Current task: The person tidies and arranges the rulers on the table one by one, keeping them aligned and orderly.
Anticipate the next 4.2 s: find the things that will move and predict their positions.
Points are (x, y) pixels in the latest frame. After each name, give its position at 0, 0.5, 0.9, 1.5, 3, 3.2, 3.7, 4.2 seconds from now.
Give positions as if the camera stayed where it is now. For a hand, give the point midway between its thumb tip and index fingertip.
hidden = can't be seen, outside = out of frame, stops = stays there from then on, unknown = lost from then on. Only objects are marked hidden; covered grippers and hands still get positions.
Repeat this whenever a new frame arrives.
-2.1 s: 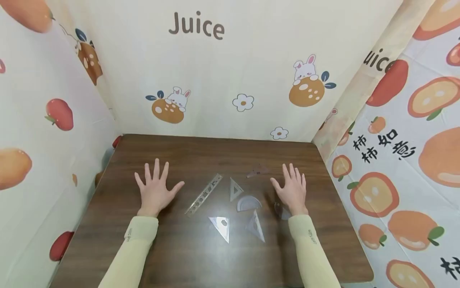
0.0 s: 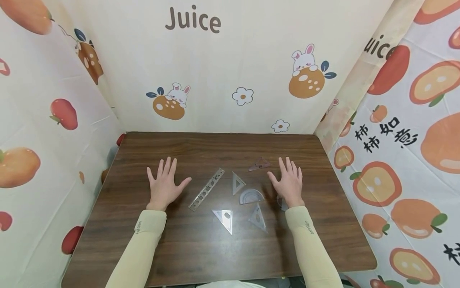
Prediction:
right hand: (275, 166) (276, 165) (270, 165) (249, 163) (220, 174) (218, 174) (216, 176) (217, 179)

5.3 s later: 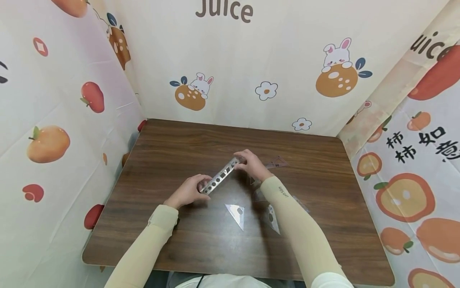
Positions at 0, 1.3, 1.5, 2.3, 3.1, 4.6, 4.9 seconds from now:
clear straight stencil ruler: (220, 177) (220, 171) (217, 171) (208, 166) (198, 165) (161, 168) (161, 168)
left hand: (211, 190) (213, 184) (212, 183) (205, 178) (196, 173) (158, 175) (158, 177)
right hand: (233, 161) (228, 151) (225, 152) (212, 159) (202, 162) (166, 167) (165, 168)

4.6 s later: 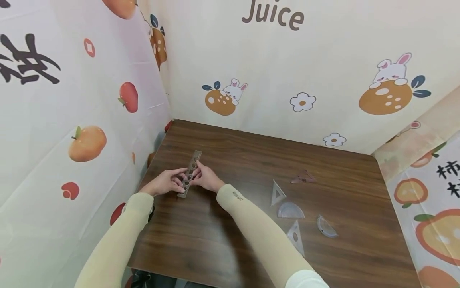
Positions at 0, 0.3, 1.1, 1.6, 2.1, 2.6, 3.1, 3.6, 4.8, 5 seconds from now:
left hand: (184, 179) (183, 181) (182, 184) (181, 185) (181, 183) (185, 179) (196, 177) (213, 173) (251, 191) (255, 197)
right hand: (192, 172) (190, 173) (189, 174) (188, 176) (190, 175) (199, 171) (212, 169) (235, 166) (275, 189) (279, 196)

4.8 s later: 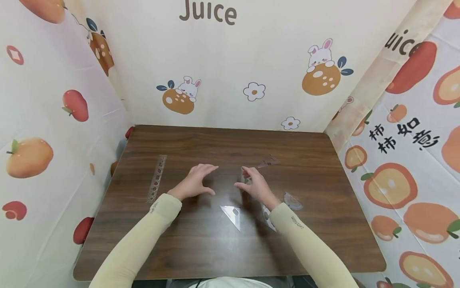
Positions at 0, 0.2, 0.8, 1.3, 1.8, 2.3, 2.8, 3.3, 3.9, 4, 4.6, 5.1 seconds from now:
clear pinkish set square with round hole: (233, 214) (233, 214) (233, 214) (233, 214) (234, 214) (233, 213) (233, 211) (227, 202) (209, 192) (205, 191) (187, 188) (177, 189)
left hand: (216, 181) (220, 186) (225, 202) (227, 208) (230, 211) (230, 214) (229, 212) (222, 203) (204, 193) (199, 192) (180, 190) (169, 190)
right hand: (238, 176) (242, 182) (243, 200) (240, 210) (238, 217) (238, 217) (238, 214) (231, 204) (213, 193) (209, 191) (189, 188) (179, 189)

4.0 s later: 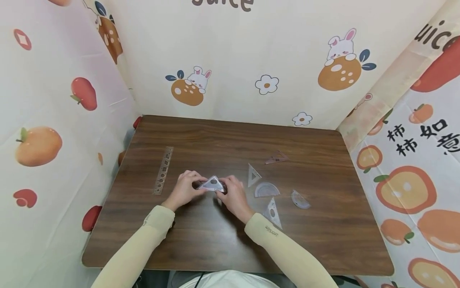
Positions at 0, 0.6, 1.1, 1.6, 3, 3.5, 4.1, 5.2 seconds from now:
clear pinkish set square with round hole: (212, 186) (193, 181) (183, 182) (180, 184) (177, 189) (177, 189) (177, 190) hidden
left hand: (207, 187) (187, 184) (176, 184) (173, 186) (170, 190) (170, 190) (172, 190) (196, 180)
right hand: (217, 187) (197, 183) (186, 183) (183, 186) (180, 191) (180, 191) (182, 191) (216, 178)

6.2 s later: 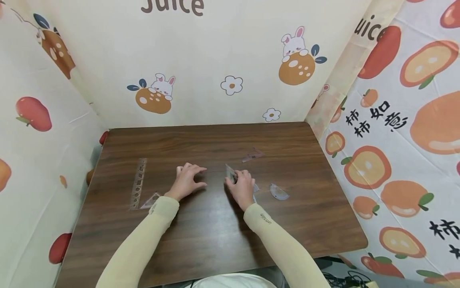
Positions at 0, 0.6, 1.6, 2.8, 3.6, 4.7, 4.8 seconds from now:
small clear grayish set square: (231, 174) (232, 176) (226, 179) (224, 180) (223, 180) (200, 183) (197, 184)
clear bluish semicircular protractor: (256, 188) (256, 188) (256, 188) (254, 182) (254, 182) (246, 187) (246, 187)
left hand: (206, 178) (212, 176) (216, 177) (217, 184) (216, 184) (193, 187) (190, 189)
right hand: (230, 176) (233, 179) (228, 181) (229, 181) (227, 181) (204, 184) (201, 186)

